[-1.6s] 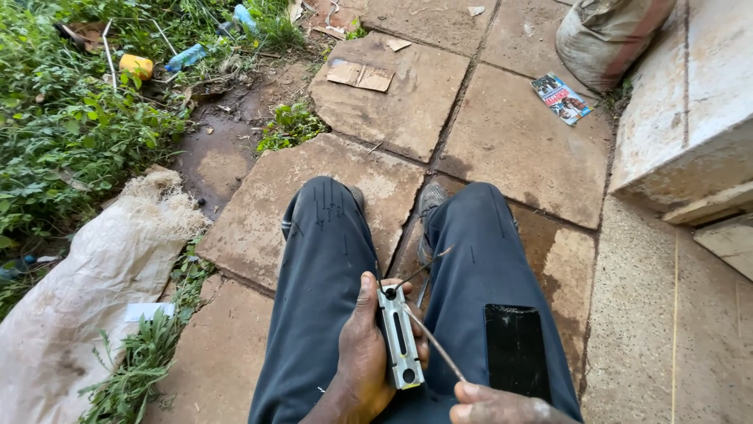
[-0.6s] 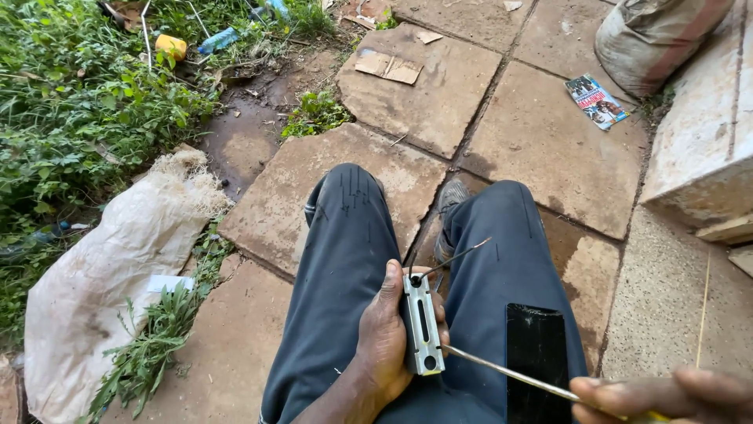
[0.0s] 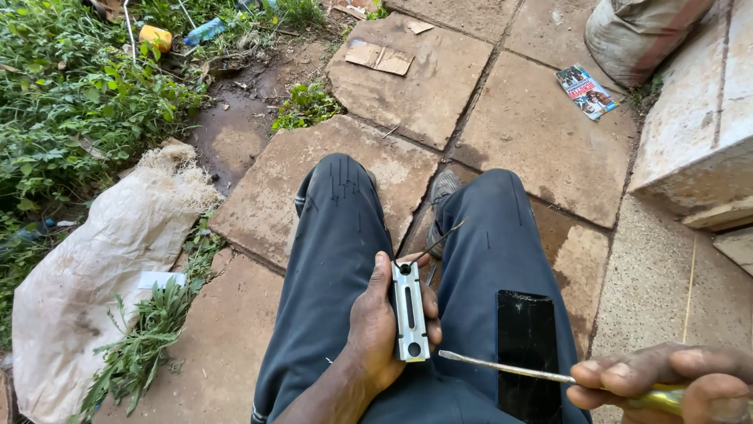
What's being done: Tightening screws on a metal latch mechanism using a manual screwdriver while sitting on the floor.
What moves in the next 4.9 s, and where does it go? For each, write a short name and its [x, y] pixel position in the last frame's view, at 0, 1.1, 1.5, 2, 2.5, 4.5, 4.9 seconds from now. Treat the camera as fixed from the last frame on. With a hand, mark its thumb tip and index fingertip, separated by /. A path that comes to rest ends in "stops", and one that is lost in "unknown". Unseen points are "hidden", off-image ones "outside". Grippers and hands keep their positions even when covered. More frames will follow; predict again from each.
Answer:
yellow-handled flathead screwdriver: [600, 384] [619, 379] [622, 370] [600, 363] [652, 393] outside [676, 305]
left hand: [371, 253]/[427, 255] [429, 280]/[422, 256] [440, 285]/[426, 265] [392, 263]/[425, 272] [359, 255]/[436, 293] [365, 255]/[428, 291] [355, 258]/[420, 282]
right hand: [728, 373]/[681, 345] [707, 368]/[672, 316] [683, 373]/[682, 338] [661, 356]/[658, 333] outside/[726, 327] outside [643, 282]/[624, 273]

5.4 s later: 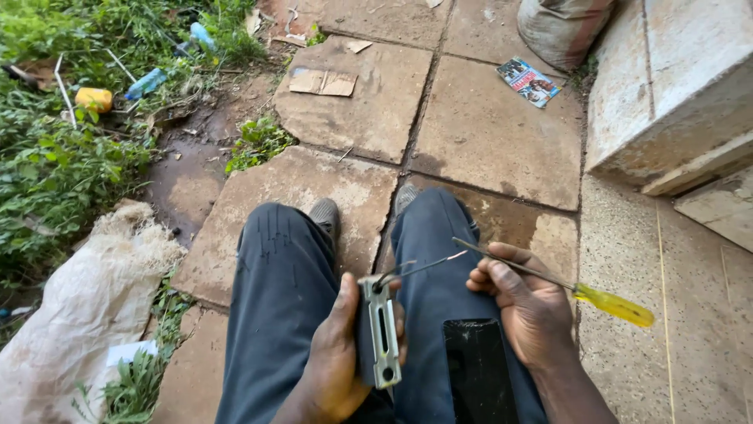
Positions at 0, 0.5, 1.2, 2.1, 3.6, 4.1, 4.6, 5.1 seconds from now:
slotted metal latch mechanism with black body and wires: [379, 331] [410, 269] [414, 274] [423, 277] [422, 271] stops
yellow-handled flathead screwdriver: [555, 281] [554, 269] [543, 256] [542, 250] [546, 254] [550, 251] stops
left hand: [341, 276]/[399, 282] [389, 220]/[426, 222] [404, 225]/[423, 242] [415, 228]/[430, 246] [402, 223]/[429, 247] stops
right hand: [501, 270]/[493, 252] [497, 259]/[480, 249] [462, 271]/[467, 255] [463, 265]/[465, 251] [467, 263]/[473, 257] [476, 259]/[481, 255] stops

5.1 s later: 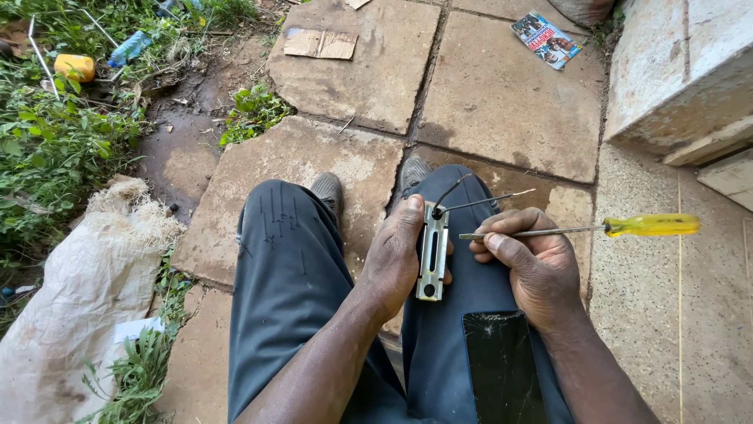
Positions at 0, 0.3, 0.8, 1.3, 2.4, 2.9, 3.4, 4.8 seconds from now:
right hand: [494, 239]/[499, 235] [492, 238]/[497, 234] [490, 241]/[493, 235] [481, 245]/[484, 238] [483, 243]/[485, 235] [477, 245]/[480, 238] [475, 248]/[479, 242] [470, 260]/[475, 257]

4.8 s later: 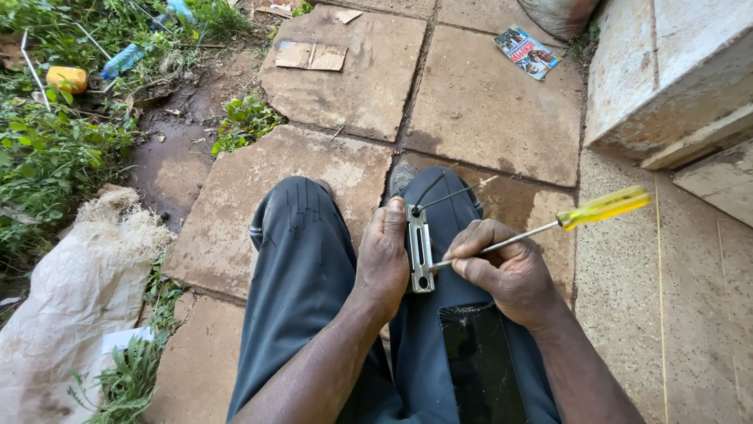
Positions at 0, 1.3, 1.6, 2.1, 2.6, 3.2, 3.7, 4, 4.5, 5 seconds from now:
right hand: [454, 260]/[457, 257] [459, 244]/[460, 239] [457, 249]/[461, 244] [457, 248]/[462, 243] [457, 246]/[460, 239] [457, 244]/[460, 235] [461, 234]/[456, 225] stops

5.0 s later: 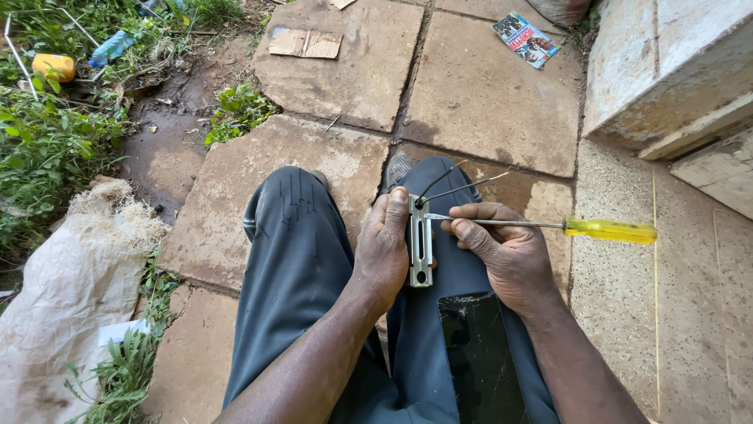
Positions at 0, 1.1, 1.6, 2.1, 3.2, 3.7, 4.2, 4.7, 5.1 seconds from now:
slotted metal latch mechanism with black body and wires: [420, 240] [418, 241] [418, 246] [416, 239] [402, 235] [408, 235] stops
yellow-handled flathead screwdriver: [541, 225] [541, 219] [540, 222] [539, 216] [530, 225] [529, 209] [522, 204] [524, 203] [530, 210]
left hand: [404, 190]/[420, 214] [400, 188]/[428, 202] [393, 193]/[415, 208] [386, 193]/[409, 211] [370, 198]/[406, 207] [375, 194]/[408, 206] [380, 193]/[407, 207] [379, 192]/[406, 208] [378, 190]/[397, 213]
right hand: [458, 225]/[454, 213] [464, 230]/[457, 222] [461, 234]/[456, 225] [466, 229]/[461, 222] [464, 242]/[451, 245] [482, 226]/[466, 241] [478, 225]/[472, 247] [481, 221]/[471, 243] [476, 220]/[463, 236]

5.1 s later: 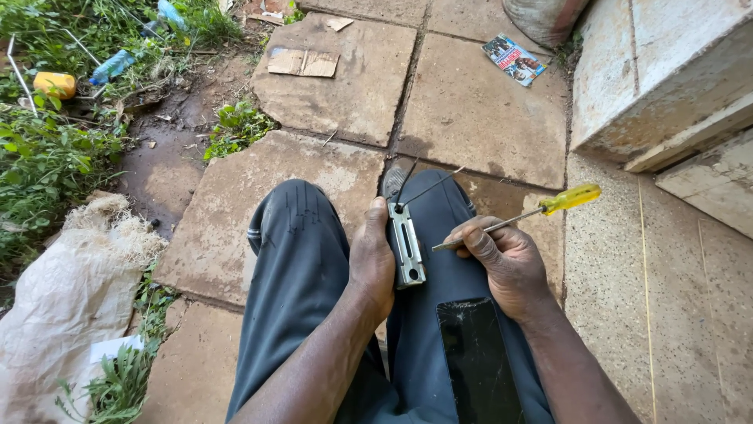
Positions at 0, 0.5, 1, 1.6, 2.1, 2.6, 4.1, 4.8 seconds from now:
slotted metal latch mechanism with black body and wires: [405, 244] [393, 229] [397, 231] [399, 235] [403, 235] [404, 239] [396, 242] [397, 240]
left hand: [375, 200]/[393, 222] [390, 199]/[387, 207] [402, 207]/[394, 214] [375, 191]/[391, 217] [370, 193]/[394, 219] [372, 200]/[419, 230] [362, 196]/[408, 203] [368, 200]/[394, 186]
right hand: [469, 228]/[457, 244] [468, 227]/[458, 239] [466, 228]/[455, 240] [464, 228]/[454, 239] [464, 228]/[453, 233] [459, 236]/[449, 230] [459, 223]/[448, 220] [466, 223]/[455, 222]

